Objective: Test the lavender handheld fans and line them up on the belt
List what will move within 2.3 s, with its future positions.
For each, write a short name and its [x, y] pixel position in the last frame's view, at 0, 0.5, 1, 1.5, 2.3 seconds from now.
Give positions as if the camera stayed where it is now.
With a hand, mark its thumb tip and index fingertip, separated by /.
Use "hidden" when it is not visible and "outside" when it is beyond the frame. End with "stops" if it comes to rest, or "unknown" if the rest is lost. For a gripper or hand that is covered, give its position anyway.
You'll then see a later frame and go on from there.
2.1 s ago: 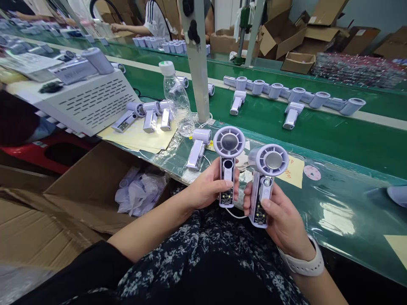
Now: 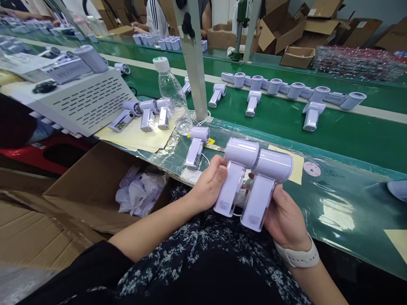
lavender handheld fan: [234, 172] [228, 172] [237, 175] [241, 178] [241, 182]
lavender handheld fan: [264, 186] [268, 191] [277, 193] [273, 193] [269, 193]
left hand: [228, 164]/[230, 168] [224, 165]/[242, 181] [237, 190]/[238, 162] [238, 191]/[236, 162] [238, 197]/[232, 166]
right hand: [276, 181]/[258, 180] [273, 181]/[261, 191] [290, 184]/[271, 177] [276, 180]/[269, 170] [267, 187]/[265, 172]

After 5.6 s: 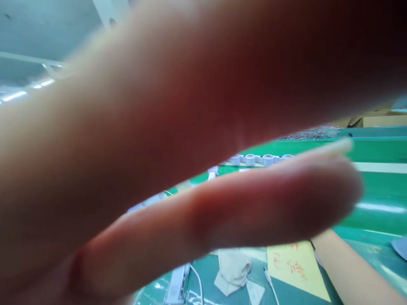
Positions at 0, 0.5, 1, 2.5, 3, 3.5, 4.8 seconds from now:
lavender handheld fan: hidden [295, 202] [306, 237] outside [194, 299] outside outside
lavender handheld fan: hidden [311, 199] hidden [227, 288] [219, 284] [228, 304] outside
lavender handheld fan: hidden [256, 200] [256, 200] [256, 200] [256, 200] [256, 200] [287, 186]

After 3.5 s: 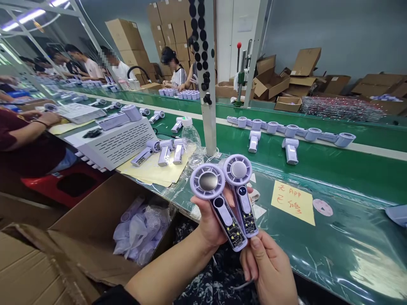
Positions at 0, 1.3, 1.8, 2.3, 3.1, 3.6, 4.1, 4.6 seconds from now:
lavender handheld fan: [218, 203] [190, 218] [161, 220] [164, 213] [172, 225] [184, 228] [188, 226] [193, 231]
lavender handheld fan: [242, 191] [213, 209] [177, 208] [178, 202] [186, 214] [199, 219] [202, 215] [202, 211]
lavender handheld fan: [254, 140] [254, 140] [254, 139] [239, 178] [252, 181] stops
lavender handheld fan: [291, 150] [298, 151] [274, 143] [269, 172] [279, 180] stops
white charging cable: [242, 286] [228, 259] stops
left hand: [195, 197]/[233, 207] [165, 211]/[202, 233] [143, 215]/[173, 227] [147, 207]/[176, 217] [148, 220]/[188, 230] [162, 218]/[198, 234] [165, 220]/[202, 233] [186, 239]/[208, 241]
right hand: [251, 232]/[244, 254] [301, 163]/[299, 166] [261, 148]/[268, 148] [249, 184]/[256, 179] [227, 219]/[229, 213] [224, 224]/[223, 233] [228, 222]/[222, 223] [231, 227]/[227, 234]

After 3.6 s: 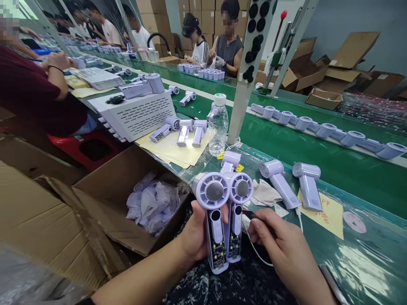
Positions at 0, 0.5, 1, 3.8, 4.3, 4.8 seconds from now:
lavender handheld fan: [215, 217] [220, 216] [224, 221] hidden hidden hidden
lavender handheld fan: [237, 212] [241, 209] [242, 205] outside [384, 132] [384, 132]
left hand: [193, 202]/[227, 225] [198, 205]/[232, 225] [223, 231]/[236, 234] unknown
right hand: [253, 219]/[250, 227] [259, 219]/[251, 217] [260, 224]/[253, 230] [404, 172]/[401, 177] [401, 148]/outside [300, 179]/[311, 169]

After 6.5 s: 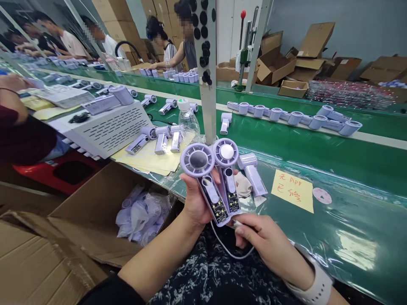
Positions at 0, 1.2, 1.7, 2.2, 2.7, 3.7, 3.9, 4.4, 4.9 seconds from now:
lavender handheld fan: [205, 180] [225, 180] [238, 196] [235, 192] [232, 193] [229, 204] [211, 199] [218, 221] [217, 225]
lavender handheld fan: [228, 173] hidden [269, 205] [271, 209] [271, 214] [253, 203] [230, 199] [247, 236] [242, 241]
white charging cable: [237, 258] [251, 246] stops
white wiping cloth: [243, 184] [243, 184] [243, 184] [243, 184] [243, 184] [243, 184] [243, 184] [232, 184] [223, 189]
left hand: [183, 175]/[218, 185] [227, 185]/[233, 179] [248, 216]/[247, 205] [245, 212]/[245, 195] [242, 199]/[239, 190] [213, 193]/[236, 202] [197, 187]/[220, 202] [210, 196]/[225, 235] [215, 198]/[224, 238]

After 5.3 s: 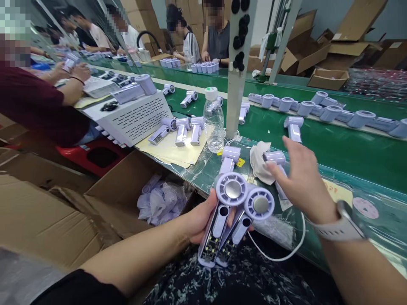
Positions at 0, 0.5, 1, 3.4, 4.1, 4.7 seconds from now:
lavender handheld fan: [223, 213] [267, 192] [311, 218] hidden [303, 234] [260, 192]
lavender handheld fan: [245, 223] [324, 217] [374, 236] outside [393, 260] outside
white wiping cloth: [261, 161] [271, 160] [287, 159] stops
left hand: [212, 189]/[230, 228] [276, 187]/[280, 184] [327, 240]/[317, 209] unknown
right hand: [264, 162]/[272, 147] [323, 212]/[307, 193] [356, 218]/[334, 220] [338, 234]/[371, 208] [337, 241]/[371, 214] outside

